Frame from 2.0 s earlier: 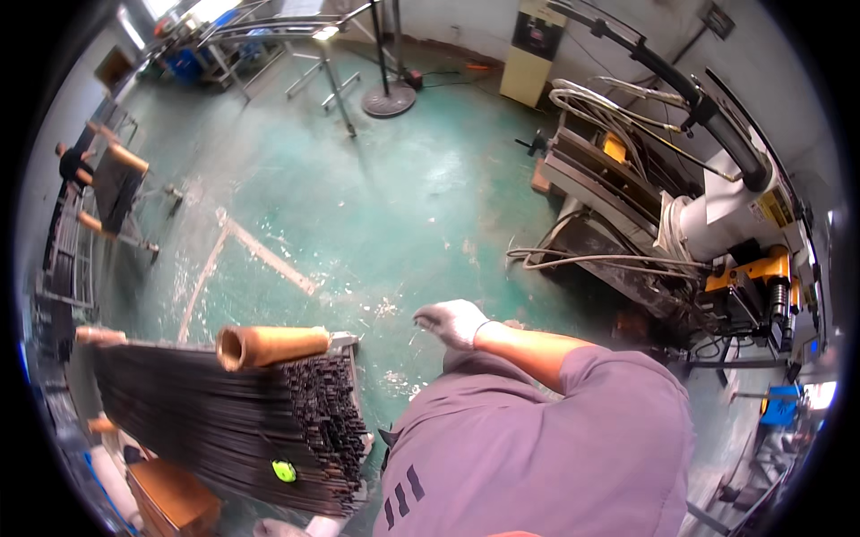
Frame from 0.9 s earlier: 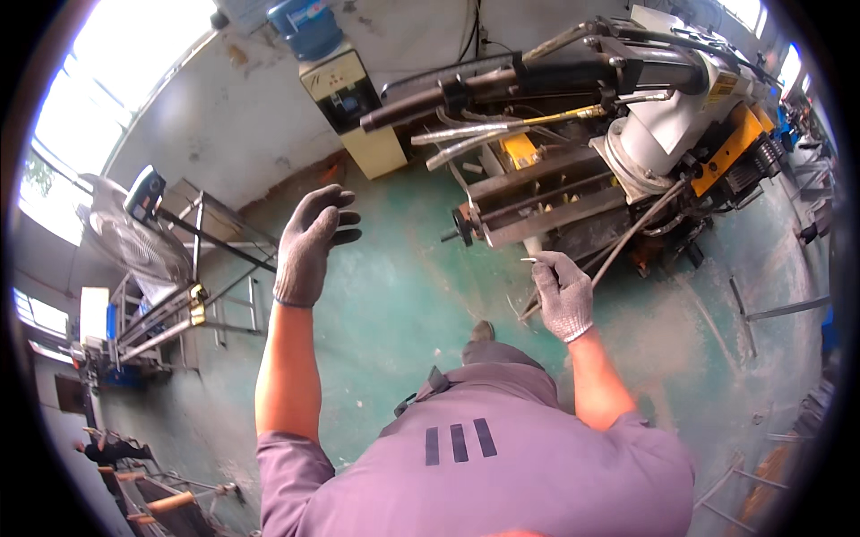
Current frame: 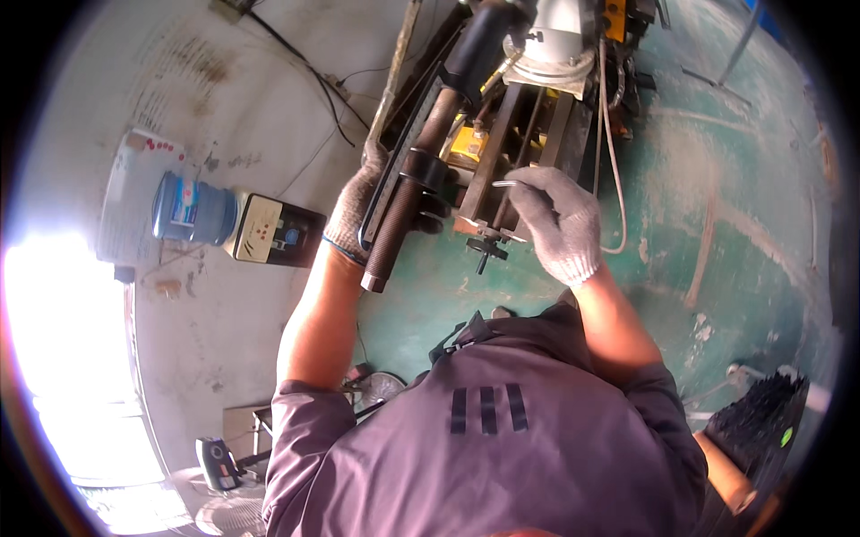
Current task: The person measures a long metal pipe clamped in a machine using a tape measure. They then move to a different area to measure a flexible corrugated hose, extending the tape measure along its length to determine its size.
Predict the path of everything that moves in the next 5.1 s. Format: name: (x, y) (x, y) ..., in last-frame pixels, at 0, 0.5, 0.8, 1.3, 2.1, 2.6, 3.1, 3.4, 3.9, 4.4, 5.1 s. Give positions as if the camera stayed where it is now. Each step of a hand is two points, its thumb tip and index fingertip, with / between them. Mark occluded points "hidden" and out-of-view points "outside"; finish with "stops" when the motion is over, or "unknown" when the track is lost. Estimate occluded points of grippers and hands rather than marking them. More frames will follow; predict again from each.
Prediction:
metal hex key: (505, 184) (450, 182) (449, 181) (447, 178) (443, 188) (447, 184) (447, 168) (451, 183) stops
left hand: (384, 141)/(430, 157) (427, 183)/(439, 125) (424, 187)/(434, 138) (432, 184)/(430, 154) (429, 189)/(425, 169) (430, 189)/(427, 163) (429, 191)/(427, 157) (427, 191)/(426, 156) (425, 187)/(429, 144) (437, 172)/(431, 142) (432, 186)/(426, 172)
right hand: (516, 192)/(513, 182) (457, 190)/(461, 180) (451, 190)/(458, 177) (473, 188)/(459, 166) (478, 208)/(463, 187) (463, 197)/(463, 185) (460, 187)/(457, 182) (455, 194)/(464, 176) (454, 186)/(460, 174) (454, 176)/(459, 191) (449, 190)/(459, 186)

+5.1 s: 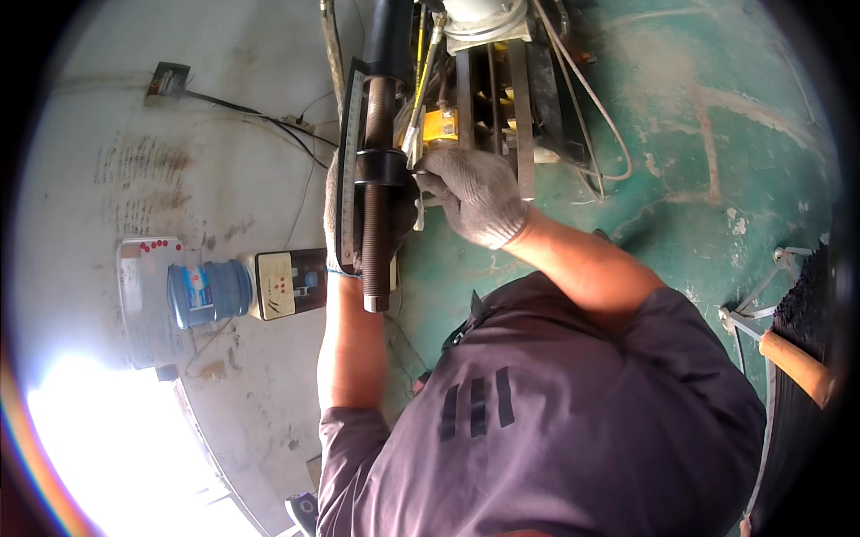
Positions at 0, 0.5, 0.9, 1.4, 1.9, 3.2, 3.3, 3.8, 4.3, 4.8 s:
metal hex key: (417, 170) (415, 177) (422, 181) (416, 181) (405, 167) (415, 169) (415, 170) (416, 180) (432, 165) (482, 84)
left hand: (407, 183)/(396, 171) (403, 184)/(394, 173) (402, 185)/(393, 175) (400, 181)/(391, 173) (402, 179)/(392, 170) (377, 174)/(392, 167) (383, 177)/(392, 169) (391, 176)/(393, 179) (400, 178)/(397, 174) (353, 169)/(377, 187)
right hand: (422, 180)/(430, 172) (422, 182)/(413, 171) (432, 170)/(426, 161) (439, 179)/(421, 170) (434, 158)/(418, 162) (418, 162)/(430, 144) (417, 162)/(430, 144) (422, 172)/(437, 165) (441, 164)/(440, 141) (476, 69)/(481, 65)

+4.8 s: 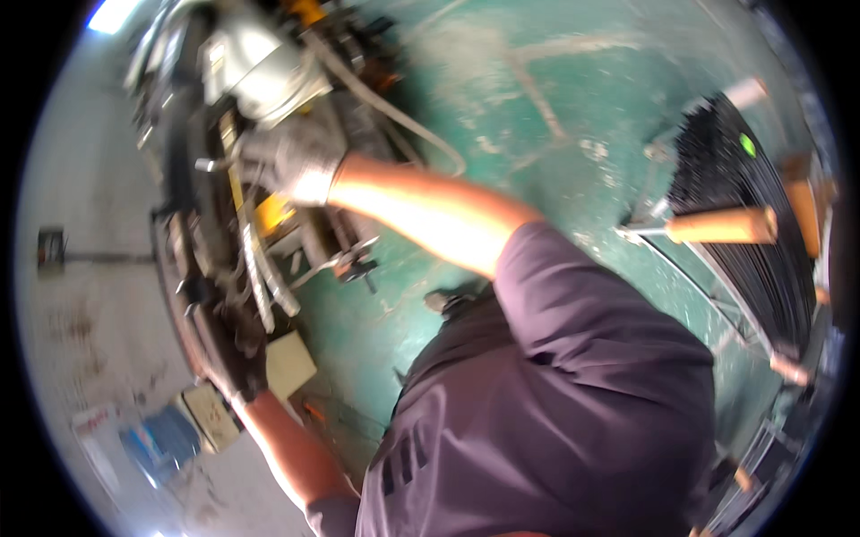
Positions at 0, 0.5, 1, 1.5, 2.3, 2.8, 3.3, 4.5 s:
metal hex key: (253, 181) (629, 154) (735, 178) (740, 191) hidden hidden hidden hidden
green tape measure: (747, 145) (747, 145) (747, 145) (747, 145) (605, 88) (486, 234) (363, 271) (292, 441)
left hand: (196, 301)/(220, 308) (446, 254)/(456, 259) (509, 129)/(513, 136) (557, 124)/(558, 129) (629, 78)/(598, 79) (505, 215)/(459, 214) (370, 276)/(353, 289) (321, 435)/(322, 438)
right hand: (239, 174)/(244, 167) (646, 133)/(642, 133) (748, 192)/(747, 194) (748, 147)/(755, 160) (615, 112)/(595, 62) (478, 215)/(464, 212) (356, 272)/(361, 267) (206, 228)/(220, 235)

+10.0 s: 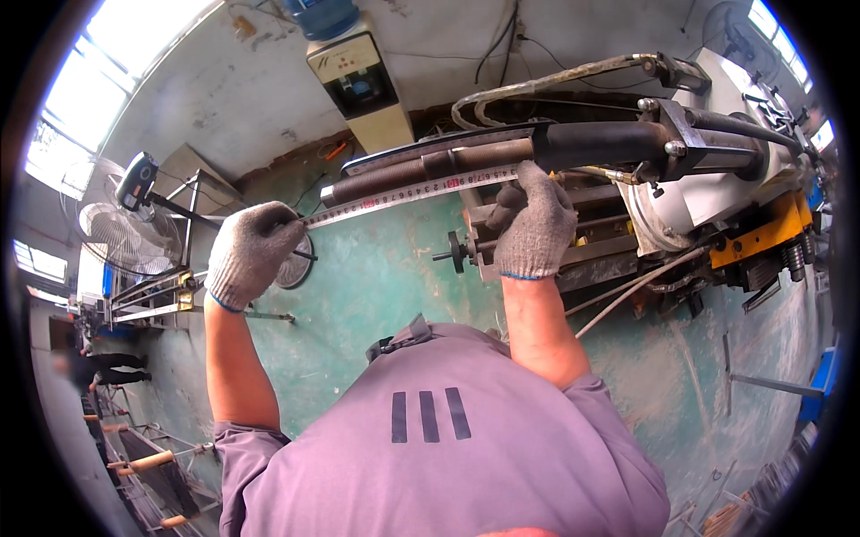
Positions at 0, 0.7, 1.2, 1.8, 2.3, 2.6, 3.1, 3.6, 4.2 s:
green tape measure: (285, 226) (284, 228) (289, 224) (302, 240) stops
left hand: (298, 227)/(294, 227) (299, 230)/(294, 231) (304, 228)/(298, 229) (319, 241)/(314, 241) (320, 239)/(314, 236) (319, 237)/(313, 235) (317, 237)/(310, 235) (322, 240)/(316, 238) (322, 234)/(317, 231)

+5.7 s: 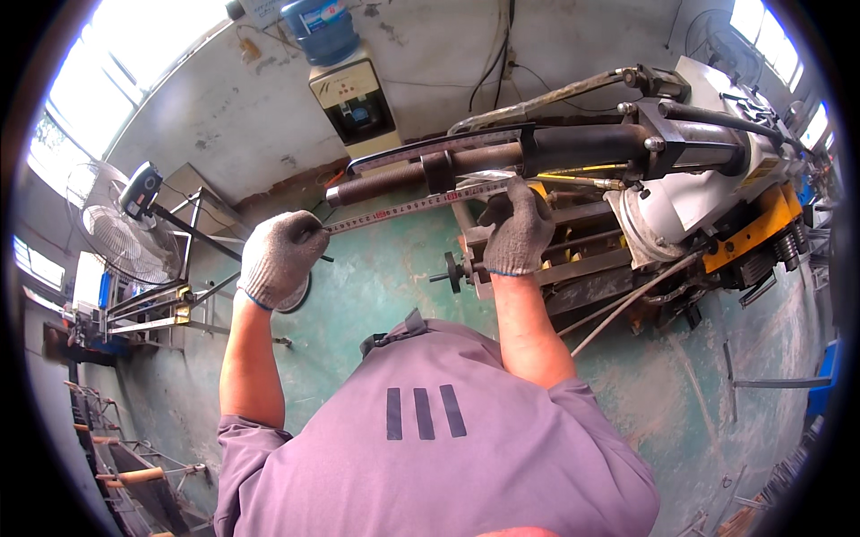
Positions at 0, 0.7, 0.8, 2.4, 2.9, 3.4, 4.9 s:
green tape measure: (308, 234) (291, 221) (291, 221) (298, 223) (302, 227) (309, 234) (379, 440)
left hand: (325, 234)/(317, 234) (305, 225)/(299, 222) (305, 224)/(299, 222) (313, 231)/(307, 229) (315, 234)/(309, 232) (323, 240)/(316, 238) (390, 429)/(391, 431)
right hand: (518, 180)/(507, 189) (518, 165)/(507, 182) (519, 164)/(508, 182) (520, 164)/(511, 179) (517, 171)/(512, 186) (523, 180)/(511, 193) (442, 346)/(443, 354)

